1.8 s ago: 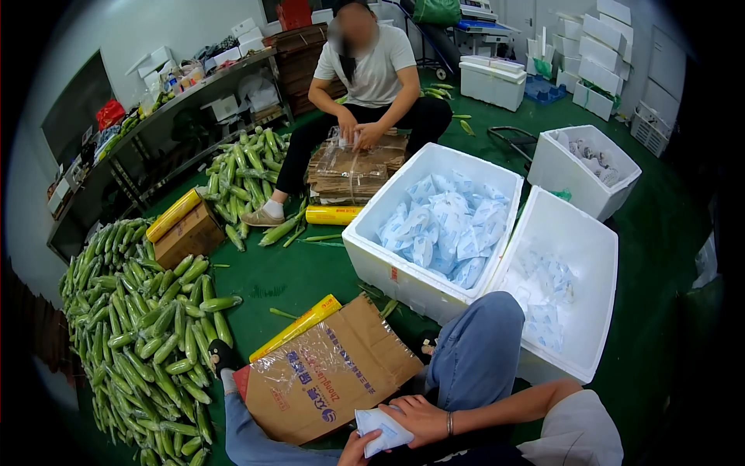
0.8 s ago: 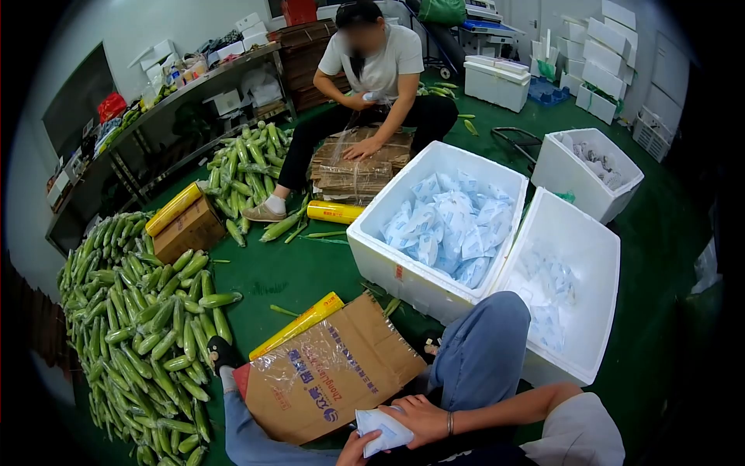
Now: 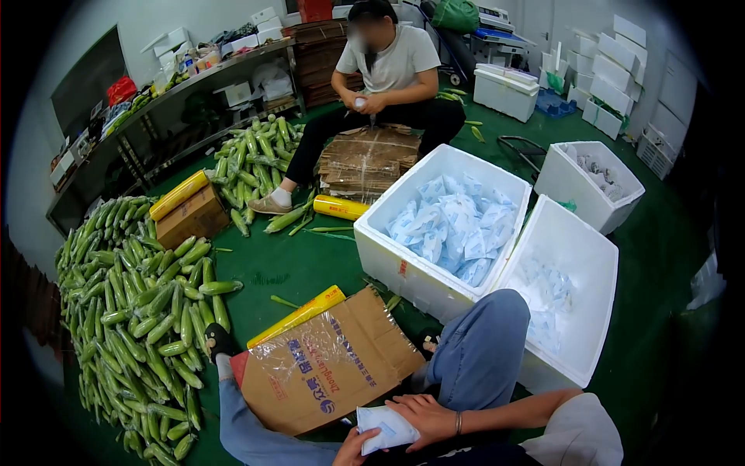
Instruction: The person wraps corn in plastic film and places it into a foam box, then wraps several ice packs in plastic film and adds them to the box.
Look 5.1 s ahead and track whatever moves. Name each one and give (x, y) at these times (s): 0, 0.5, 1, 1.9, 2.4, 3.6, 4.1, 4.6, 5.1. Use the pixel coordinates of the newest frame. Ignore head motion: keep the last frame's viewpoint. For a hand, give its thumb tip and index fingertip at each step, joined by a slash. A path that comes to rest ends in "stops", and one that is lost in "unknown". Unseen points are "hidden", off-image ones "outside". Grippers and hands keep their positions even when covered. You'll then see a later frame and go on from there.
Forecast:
white and blue ice pack: (387, 428) (388, 420) (387, 408) (393, 389) (394, 392) hidden (395, 391) stops
left hand: (379, 432)/(380, 423) (370, 424)/(378, 420) (351, 416)/(362, 403) (282, 392)/(269, 393) (274, 379)/(265, 387) (276, 382)/(268, 390) (363, 432)/(384, 419) (354, 418)/(369, 408) (292, 394)/(292, 396)
right hand: (407, 447)/(389, 402) (411, 438)/(393, 397) (402, 434)/(393, 395) (396, 409)/(395, 386) (397, 408)/(397, 386) unknown

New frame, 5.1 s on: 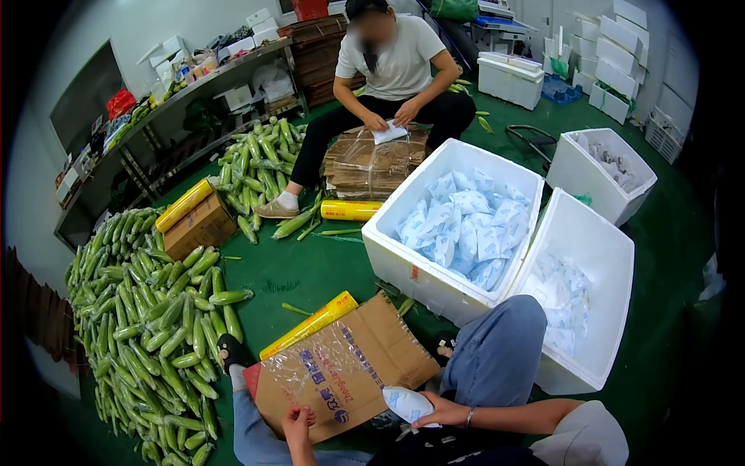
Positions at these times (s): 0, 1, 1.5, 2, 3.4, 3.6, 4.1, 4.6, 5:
white and blue ice pack: (407, 404) (350, 348) (298, 358) (305, 353) (312, 353) stops
left hand: (305, 407)/(306, 409) (294, 389)/(291, 395) (281, 383)/(289, 392) (302, 374)/(301, 346) stops
right hand: (412, 425)/(413, 397) (358, 380)/(362, 336) (320, 369)/(303, 337) (317, 369)/(306, 347) unknown

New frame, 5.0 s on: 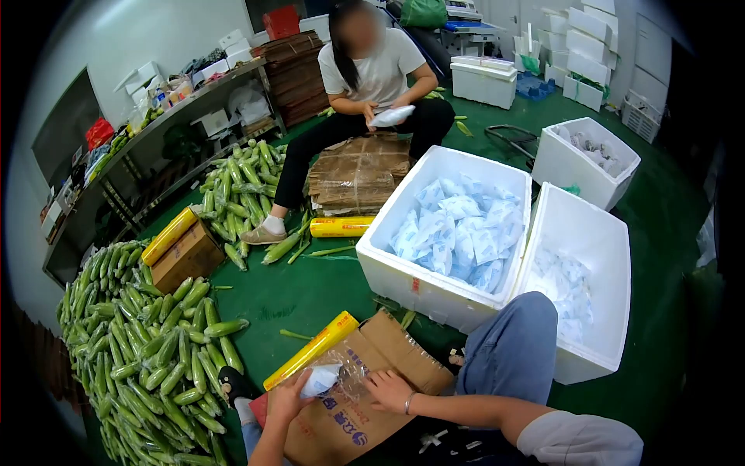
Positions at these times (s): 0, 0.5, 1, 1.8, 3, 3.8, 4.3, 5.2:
white and blue ice pack: (320, 380) (319, 379) (325, 390) (343, 403) (412, 435) (416, 459) (586, 293) hidden
left hand: (313, 396)/(310, 372) (312, 398)/(308, 373) (320, 406)/(317, 380) (345, 408)/(329, 395) (386, 442)/(411, 432) (430, 429)/(433, 428) (564, 318)/(566, 294) (351, 419)/(351, 419)
right hand: (375, 399)/(366, 380) (383, 391)/(377, 386) (324, 356)/(325, 354) (353, 407)/(341, 399) (407, 396)/(404, 413) (431, 465)/(426, 444) (601, 255)/(594, 255) (501, 226)/(520, 196)

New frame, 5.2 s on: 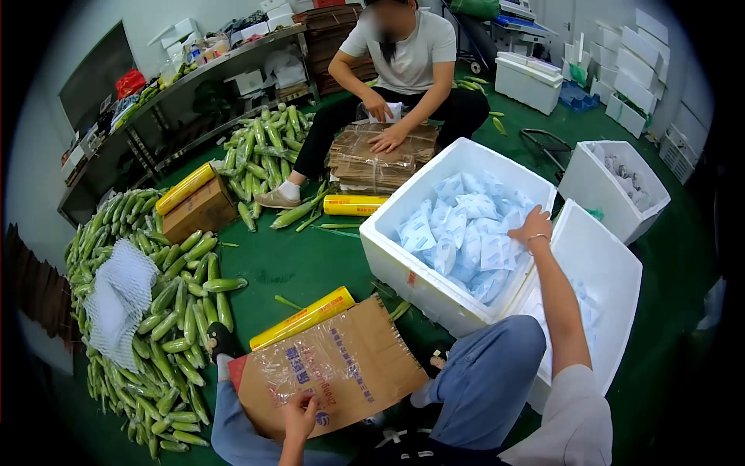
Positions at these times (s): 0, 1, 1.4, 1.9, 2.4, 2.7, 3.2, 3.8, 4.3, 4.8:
white and blue ice pack: (516, 226) (282, 353) (290, 365) (299, 358) (299, 360) (308, 402) (321, 377) (337, 409) (354, 439) (352, 438)
left hand: (316, 399)/(316, 398) (287, 398)/(267, 395) (261, 382)/(262, 389) (295, 378)/(292, 347) (295, 373)/(286, 351) (308, 382)/(308, 385) (320, 392)/(301, 371) (275, 394)/(304, 395) (327, 425)/(367, 432) (342, 411)/(359, 408)
right hand: (512, 236)/(539, 209) (305, 372)/(291, 336) (308, 379)/(291, 344) (304, 375)/(295, 350) (321, 328)/(326, 331) (325, 404)/(309, 384) (305, 380)/(303, 382) (302, 393)/(296, 382) (346, 394)/(346, 405) (356, 465)/(331, 444)

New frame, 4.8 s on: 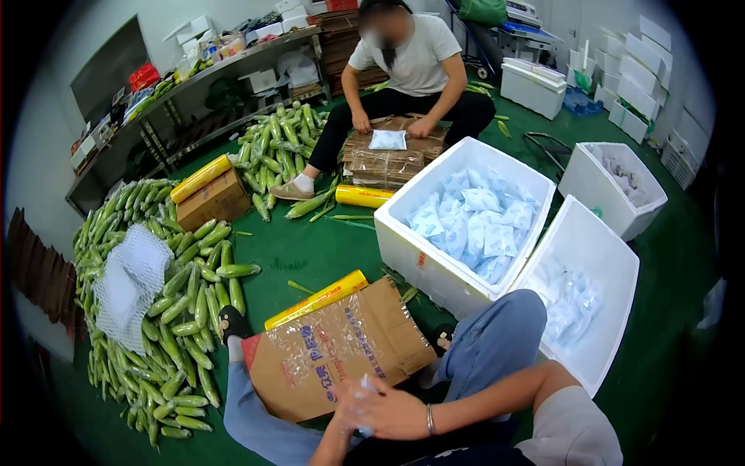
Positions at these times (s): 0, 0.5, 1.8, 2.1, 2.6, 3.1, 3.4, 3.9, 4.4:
white and blue ice pack: (365, 405) (391, 443) hidden hidden hidden hidden hidden hidden hidden
left hand: (355, 381)/(372, 379) (400, 450)/(391, 429) (359, 410)/(364, 411) (361, 411)/(365, 412) (366, 415)/(369, 416) (367, 416)/(369, 416) (368, 414)/(371, 415) (383, 398)/(385, 396) (412, 318)/(407, 293)
right hand: (370, 430)/(348, 406) (392, 411)/(383, 405) (489, 458)/(471, 461) (484, 462)/outside outside (488, 465)/outside (497, 462)/outside outside outside

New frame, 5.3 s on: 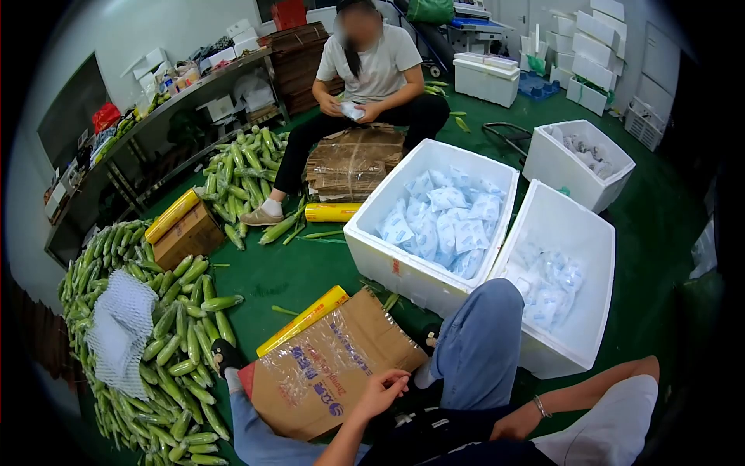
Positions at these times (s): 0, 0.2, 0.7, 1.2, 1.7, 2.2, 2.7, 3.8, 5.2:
white and blue ice pack: hidden hidden hidden (419, 212) (379, 391) (375, 411) (300, 344) (310, 353) (329, 363)
left hand: (406, 380)/(411, 376) (401, 385)/(405, 382) (368, 398)/(372, 398) (352, 396)/(357, 400) (380, 401)/(371, 383) (352, 414)/(359, 406) (297, 396)/(280, 401) (306, 368)/(298, 346) (331, 363)/(310, 353)
right hand: (507, 447)/(496, 454) (508, 445)/(497, 453) (452, 234)/(457, 223) (418, 238)/(429, 201) (401, 405)/(364, 364) (402, 424)/(377, 387) (322, 355)/(309, 324) (342, 373)/(342, 354) (309, 354)/(313, 362)

